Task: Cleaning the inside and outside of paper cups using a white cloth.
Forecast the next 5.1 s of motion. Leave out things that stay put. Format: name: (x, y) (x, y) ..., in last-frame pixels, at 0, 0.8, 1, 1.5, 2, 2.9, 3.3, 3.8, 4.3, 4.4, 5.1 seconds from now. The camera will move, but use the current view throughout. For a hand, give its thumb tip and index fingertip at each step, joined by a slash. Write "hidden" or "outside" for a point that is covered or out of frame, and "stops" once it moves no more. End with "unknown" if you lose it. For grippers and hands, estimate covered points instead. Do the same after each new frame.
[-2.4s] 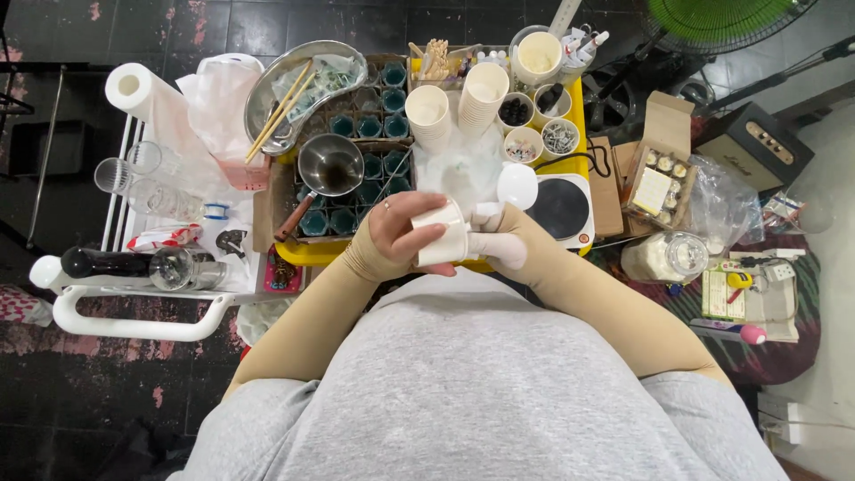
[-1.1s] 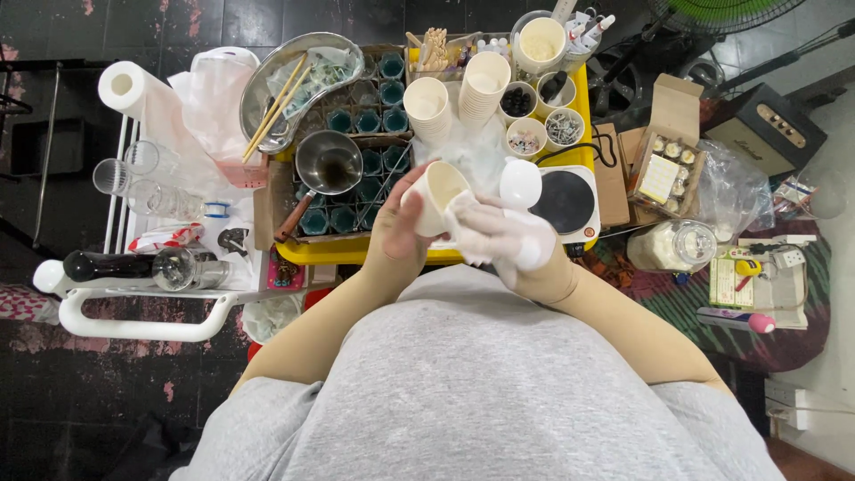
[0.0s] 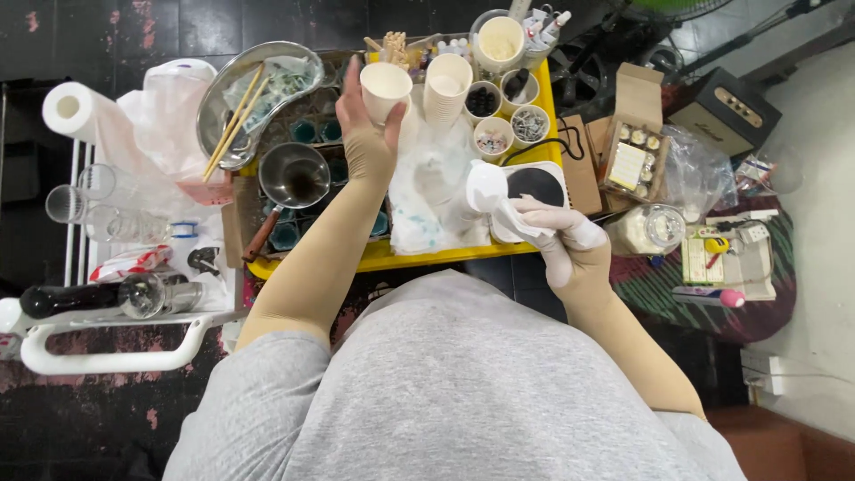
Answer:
white cloth: (508, 220) (545, 226) (550, 224) (566, 183) (423, 224) (447, 211) (470, 172) (486, 215) (417, 169) (412, 176) (415, 210)
white paper cup: (449, 76) (444, 79) (443, 77) (426, 115) (414, 223) (425, 223) (435, 215) (431, 206) (415, 184) (406, 194) (381, 154)
left hand: (402, 105)/(355, 65) (440, 116)/(451, 94) (445, 103)/(448, 97) (419, 143)/(416, 144) (420, 221)/(435, 196) (422, 219)/(448, 204) (424, 222)/(433, 209) (430, 228)/(425, 243) (427, 191)/(439, 169) (416, 198)/(431, 165) (358, 160)/(384, 136)
right hand: (533, 229)/(528, 222) (564, 230)/(560, 219) (567, 230)/(563, 217) (590, 184)/(589, 170) (449, 235)/(434, 231) (483, 219)/(474, 210) (484, 190)/(477, 167) (497, 190)/(465, 177) (442, 205)/(413, 189) (436, 212)/(409, 201) (437, 226)/(421, 223)

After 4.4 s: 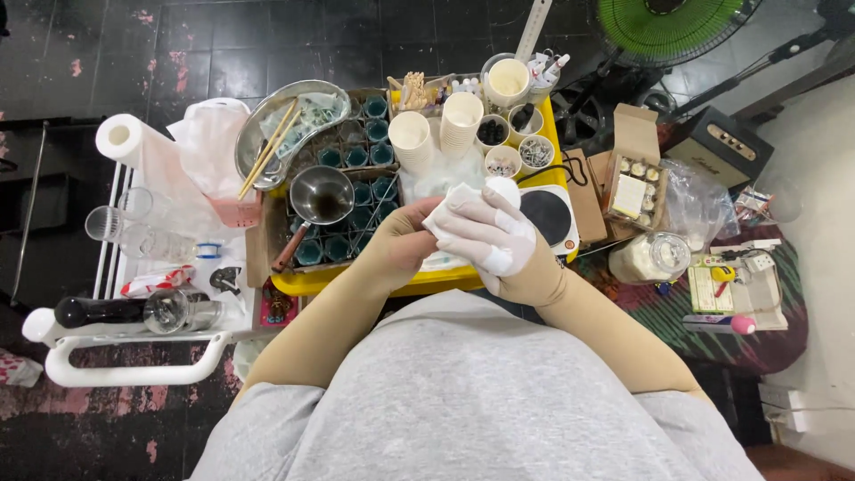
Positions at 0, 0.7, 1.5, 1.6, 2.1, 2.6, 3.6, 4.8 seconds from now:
white cloth: (449, 214) (449, 244) (468, 209) (447, 212) (460, 211) (472, 211) (483, 214) (465, 231)
white paper cup: (448, 230) (436, 196) (442, 205) (435, 204) (432, 212) (436, 211) (439, 214) (430, 223)
left hand: (448, 233)/(463, 203) (401, 197)/(424, 177) (410, 172)/(429, 168) (405, 175)/(438, 177) (419, 178)/(438, 184) (427, 211)/(420, 179) (446, 260)/(432, 179) (442, 247)/(424, 190)
right hand: (470, 247)/(446, 237) (469, 260)/(454, 256) (474, 209)/(459, 201) (452, 231)/(435, 225) (449, 237)/(424, 227) (452, 233)/(435, 215) (462, 235)/(443, 217) (458, 250)/(438, 240)

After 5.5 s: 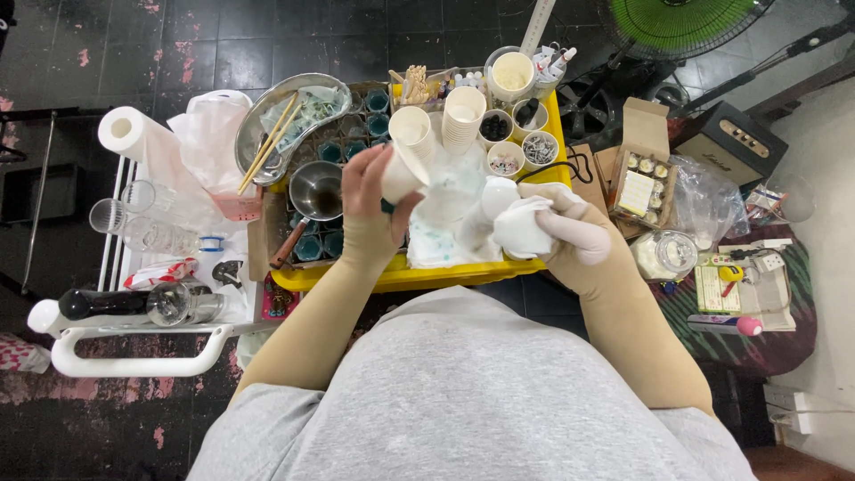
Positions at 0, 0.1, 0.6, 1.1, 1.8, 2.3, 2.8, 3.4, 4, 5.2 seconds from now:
white cloth: (521, 228) (533, 231) (576, 242) (570, 248) (577, 200) (472, 222) (487, 236) (463, 206) (438, 239) (432, 238)
white paper cup: (403, 171) (404, 149) (411, 125) stops
white paper cup: (465, 107) (465, 107) (465, 107) (464, 115) (466, 177) (443, 232) (467, 212) (457, 219) (438, 222) (427, 174)
left hand: (420, 196)/(395, 157) (426, 176)/(386, 128) (427, 146)/(405, 121) (455, 145)/(466, 128) (441, 198)/(448, 188) (417, 222)/(436, 197) (453, 241)/(459, 245) (453, 224)/(468, 203) (417, 217)/(442, 202) (406, 152)/(442, 148)
right hand: (543, 217)/(521, 192) (556, 219)/(538, 195) (597, 233)/(585, 212) (592, 242)/(578, 222) (611, 195)/(590, 162) (498, 233)/(477, 238) (496, 217)/(477, 191) (499, 214)/(471, 195) (467, 275)/(452, 271) (463, 253)/(436, 253)

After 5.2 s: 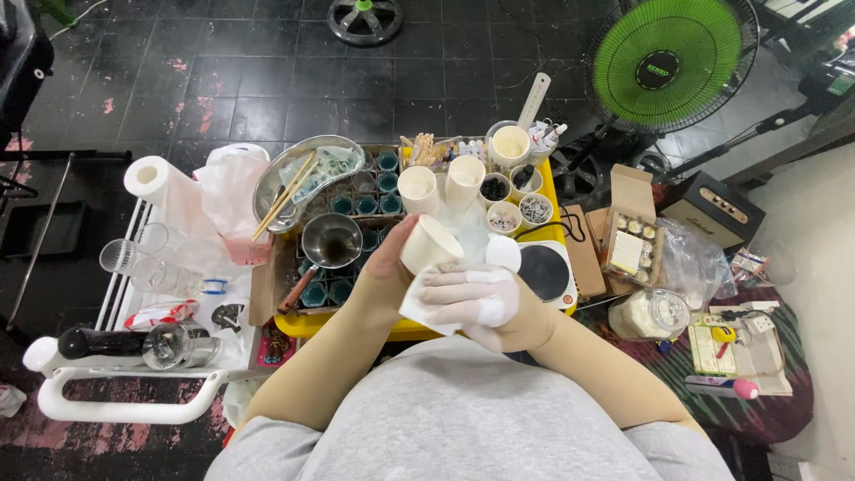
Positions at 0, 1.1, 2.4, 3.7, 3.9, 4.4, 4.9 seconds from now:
white cloth: (433, 299) (478, 266) (483, 263) (509, 249) (493, 253) (481, 265) (521, 266)
white paper cup: (430, 246) (446, 267) (448, 262) (436, 256) (448, 272) (447, 263) (450, 223)
left hand: (412, 219)/(443, 216) (459, 299)/(456, 266) (446, 265)/(451, 217) (463, 288)/(435, 224) (421, 258)/(460, 230) (463, 296)/(432, 229) (462, 251)/(455, 227)
right hand: (461, 313)/(436, 313) (462, 273)/(438, 249) (481, 288)/(460, 287) (529, 256)/(507, 226) (511, 259)/(491, 242) (497, 267)/(479, 241) (547, 269)/(527, 246)

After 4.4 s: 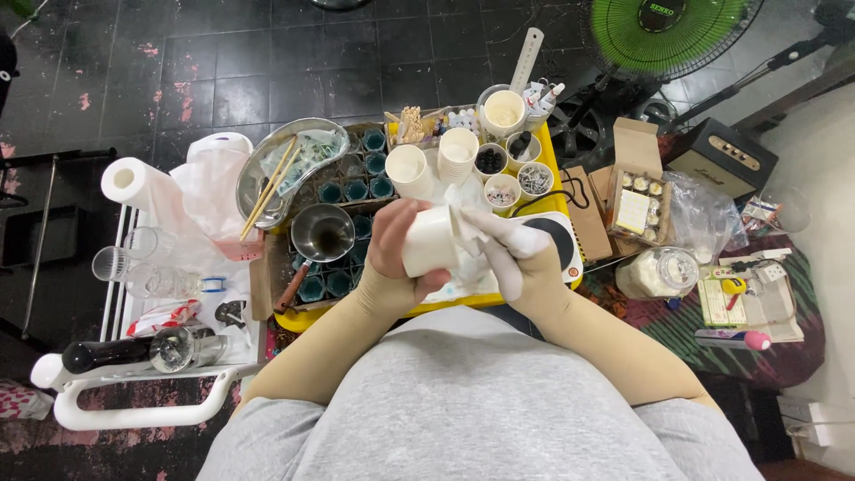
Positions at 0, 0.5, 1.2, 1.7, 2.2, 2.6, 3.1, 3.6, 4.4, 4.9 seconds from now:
white cloth: (470, 240) (514, 238) (585, 248) (601, 251) (574, 254) (572, 256) (533, 232) (462, 199) (491, 183) (490, 182)
white paper cup: (433, 242) (436, 198) (412, 163) stops
white paper cup: (458, 147) (458, 147) (458, 147) (452, 149) (452, 151) (449, 125) (435, 156) (408, 164) (456, 152) (455, 151)
left hand: (453, 275)/(413, 207) (450, 227)/(438, 203) (437, 173)/(402, 138) (453, 171)/(456, 167) (457, 181)/(450, 176) (470, 144)/(450, 138) (431, 189)/(455, 176) (452, 191)/(435, 201) (478, 181)/(466, 186) (476, 180)/(466, 184)
right hand: (488, 241)/(467, 215) (541, 239)/(520, 216) (614, 252)/(601, 225) (632, 250)/(601, 225) (582, 253)/(572, 237) (582, 253)/(569, 235) (544, 238)/(549, 193) (518, 213)/(536, 156) (461, 261)/(473, 210) (458, 267)/(472, 214)

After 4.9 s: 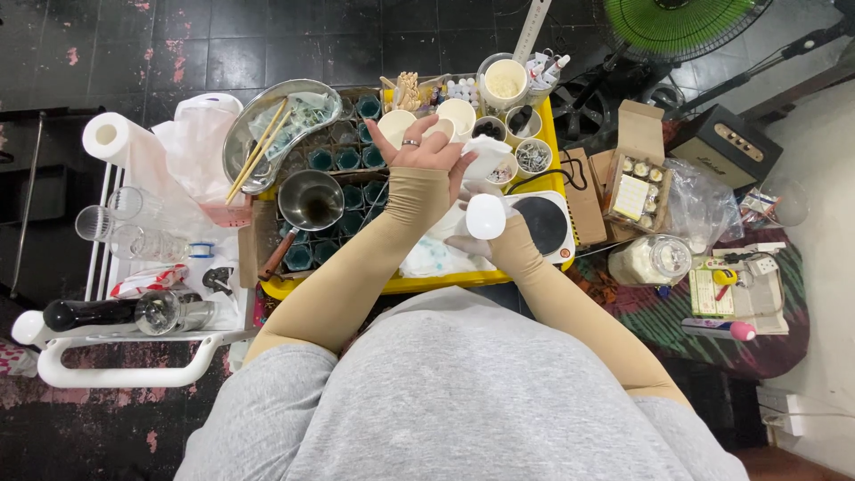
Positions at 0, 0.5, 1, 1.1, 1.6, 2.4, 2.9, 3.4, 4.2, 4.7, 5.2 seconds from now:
white cloth: (484, 158) (470, 176) (499, 214) (518, 183) (441, 244) (520, 171) (509, 178) (488, 239) (502, 231) (487, 240) (473, 248)
white paper cup: (449, 123) (425, 139) (433, 172) (444, 194) (443, 223) (446, 224) (456, 204) (461, 208) (441, 225) (446, 230) (434, 247)
left hand: (469, 154)/(459, 158) (456, 174)/(445, 177) (443, 215)/(455, 194) (437, 224)/(447, 198) (424, 228)/(413, 143) (419, 216)/(407, 143) (430, 221)/(366, 150) (478, 247)/(490, 291) (437, 234)/(392, 139) (441, 206)/(459, 172) (449, 283)/(444, 248)
right hand: (448, 245)/(465, 191) (541, 220)/(559, 153) (500, 219)/(500, 191) (513, 191)/(517, 170) (465, 245)/(441, 219) (529, 191)/(511, 176) (513, 202)/(508, 150) (478, 242)/(454, 205) (524, 240)/(504, 215) (470, 259)/(453, 242) (462, 269)/(440, 252)

